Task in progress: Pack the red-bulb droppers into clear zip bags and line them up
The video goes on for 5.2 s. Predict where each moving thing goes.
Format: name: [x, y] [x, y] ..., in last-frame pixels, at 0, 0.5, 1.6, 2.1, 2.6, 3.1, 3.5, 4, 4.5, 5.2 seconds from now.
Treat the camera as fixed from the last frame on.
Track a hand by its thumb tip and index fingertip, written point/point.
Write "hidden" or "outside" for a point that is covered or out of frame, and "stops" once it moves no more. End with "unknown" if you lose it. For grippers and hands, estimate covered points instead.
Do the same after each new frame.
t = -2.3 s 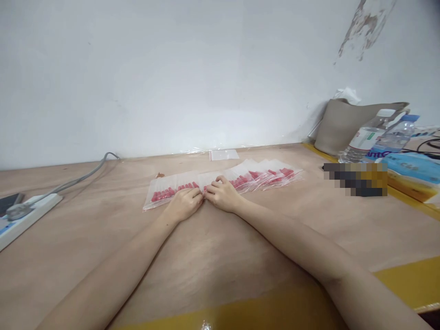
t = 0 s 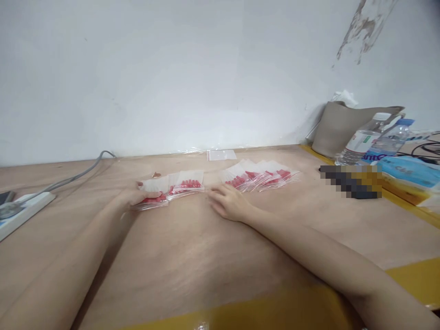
stack of zip bags with red droppers: [154, 184] [154, 178] [168, 186] [168, 186] [168, 186] [168, 186] [168, 186] [168, 186] [163, 184] [137, 194]
zip bag of red droppers: [173, 185] [162, 192] hidden hidden hidden hidden hidden hidden hidden hidden
zip bag of red droppers: [190, 182] [178, 185] hidden hidden hidden hidden hidden hidden hidden hidden
zip bag of red droppers: hidden [233, 179] [211, 185] [211, 185] [210, 184] [211, 185] [212, 183] [189, 174] [187, 182] [162, 186]
zip bag of red droppers: hidden hidden hidden hidden hidden hidden hidden [231, 178] [224, 183] [212, 185]
right hand: [213, 202]/[207, 193] [172, 207]/[173, 184] [224, 191]/[225, 194] [222, 190]/[223, 193] [217, 192]/[218, 195] [229, 188]/[226, 192] [228, 188]/[227, 192] [225, 196]/[227, 186] [217, 201]/[215, 188] [231, 194]/[223, 188]

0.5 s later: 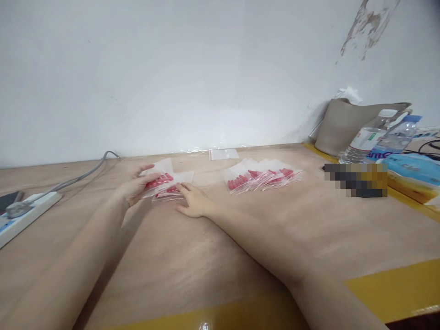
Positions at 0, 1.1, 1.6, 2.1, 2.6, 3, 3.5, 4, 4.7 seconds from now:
stack of zip bags with red droppers: [157, 178] [172, 185] [172, 185] [172, 185] [172, 185] [172, 185] [172, 185] [167, 183] [142, 193]
zip bag of red droppers: [236, 179] [214, 184] [213, 184] [213, 183] [214, 184] [215, 182] [192, 174] [189, 181] [166, 185]
zip bag of red droppers: hidden hidden hidden hidden hidden hidden [233, 177] [227, 183] [215, 184]
left hand: [162, 175]/[154, 167] [208, 200]/[210, 196] [207, 195]/[210, 192] [214, 194]/[211, 199] [204, 195]/[202, 198] [202, 191]/[203, 191] [185, 185]/[194, 180] [198, 192]/[200, 184] [213, 202]/[217, 193]
right hand: [175, 206]/[176, 183] [226, 190]/[228, 193] [224, 190]/[226, 192] [219, 191]/[220, 195] [231, 188]/[229, 191] [230, 187]/[229, 191] [228, 195]/[230, 185] [220, 200]/[217, 187] [234, 194]/[226, 188]

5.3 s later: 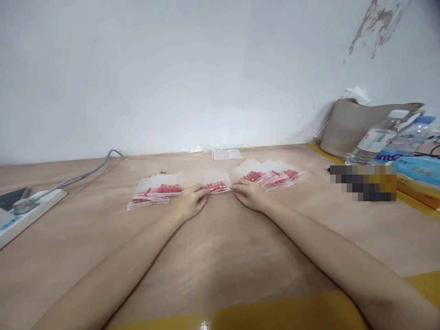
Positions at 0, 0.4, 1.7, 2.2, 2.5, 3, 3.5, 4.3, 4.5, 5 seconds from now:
zip bag of red droppers: [217, 182] [218, 182] [214, 184] [215, 185] [206, 182] [177, 184] stops
zip bag of red droppers: hidden hidden hidden hidden [245, 171] [236, 177] [221, 184] [221, 181] [221, 180] [223, 184]
left hand: [208, 195]/[213, 192] [214, 195]/[213, 192] [204, 195]/[203, 197] [209, 198]/[213, 186] [198, 187]/[201, 187] [168, 194]/[173, 192] [213, 202]/[219, 195] [230, 195]/[230, 191] [232, 191]/[230, 195] [226, 193]/[223, 197]
right hand: [235, 192]/[228, 190] [235, 187]/[232, 189] [233, 189]/[233, 192] [231, 192]/[230, 195] [238, 188]/[240, 181] [234, 195]/[227, 186] [232, 197]/[225, 186] [236, 190]/[238, 192] stops

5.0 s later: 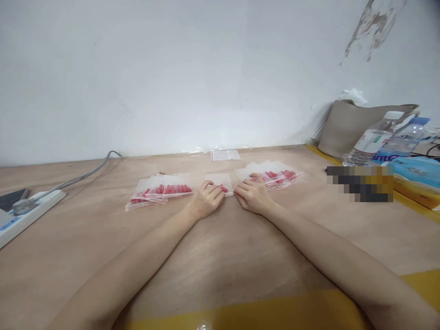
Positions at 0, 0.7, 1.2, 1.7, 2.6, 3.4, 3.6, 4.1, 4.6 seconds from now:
zip bag of red droppers: [221, 184] [228, 184] [221, 182] [186, 186] stops
zip bag of red droppers: hidden hidden [249, 177] [241, 179] [227, 182] [228, 183] stops
left hand: [224, 194]/[221, 197] [187, 198]/[189, 199] [220, 190]/[226, 185] [184, 195]/[191, 188] [225, 198]/[228, 196] [219, 193]/[217, 197] [221, 193]/[219, 196] [221, 194]/[218, 198] [222, 195]/[223, 191]
right hand: [237, 191]/[237, 194] [247, 184]/[248, 187] [239, 192]/[240, 180] [231, 196]/[233, 186] [243, 188]/[243, 192] [242, 189]/[242, 191] [229, 192]/[229, 194] [229, 190]/[231, 195] [246, 187]/[247, 191]

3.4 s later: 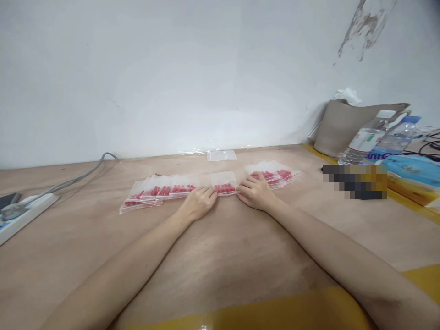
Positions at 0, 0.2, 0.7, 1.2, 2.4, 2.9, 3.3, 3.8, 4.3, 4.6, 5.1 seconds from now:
zip bag of red droppers: [223, 184] [222, 183] [222, 183] [225, 185] [198, 188] [192, 186] stops
zip bag of red droppers: hidden hidden hidden [256, 172] [227, 181] stops
left hand: [216, 194]/[214, 198] [217, 194]/[215, 198] [217, 195]/[214, 199] [218, 197]/[219, 192] [206, 204]/[206, 193] [222, 197]/[223, 197] [223, 197]/[222, 196] [220, 192]/[220, 196] [224, 193]/[223, 195] stops
right hand: [238, 190]/[239, 192] [225, 193]/[226, 195] [225, 191]/[228, 196] [242, 188]/[243, 192] [227, 202]/[224, 183] [244, 191]/[238, 187] [246, 188]/[240, 190] [247, 188]/[247, 190] [232, 192]/[231, 194] [232, 192]/[231, 194] [232, 191]/[235, 196]

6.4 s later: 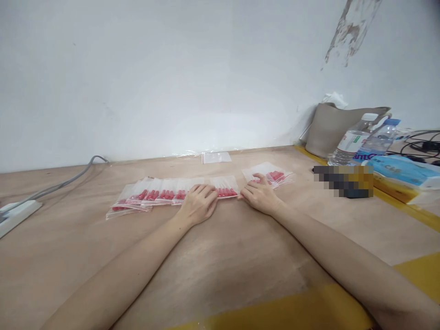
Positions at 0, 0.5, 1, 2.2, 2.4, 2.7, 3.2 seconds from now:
zip bag of red droppers: [225, 187] [205, 188] [199, 189] [192, 190] stops
zip bag of red droppers: [254, 175] [255, 179] [232, 183] stops
left hand: [218, 199]/[220, 196] [200, 194]/[205, 193] [208, 201]/[209, 192] [222, 200]/[221, 200] [219, 198]/[220, 200] [218, 196]/[220, 197] [218, 195]/[218, 195]
right hand: [239, 193]/[246, 196] [248, 188]/[252, 182] [227, 202]/[226, 192] [245, 195]/[237, 193] [244, 193]/[240, 195] [245, 191]/[245, 194] [246, 191]/[246, 194]

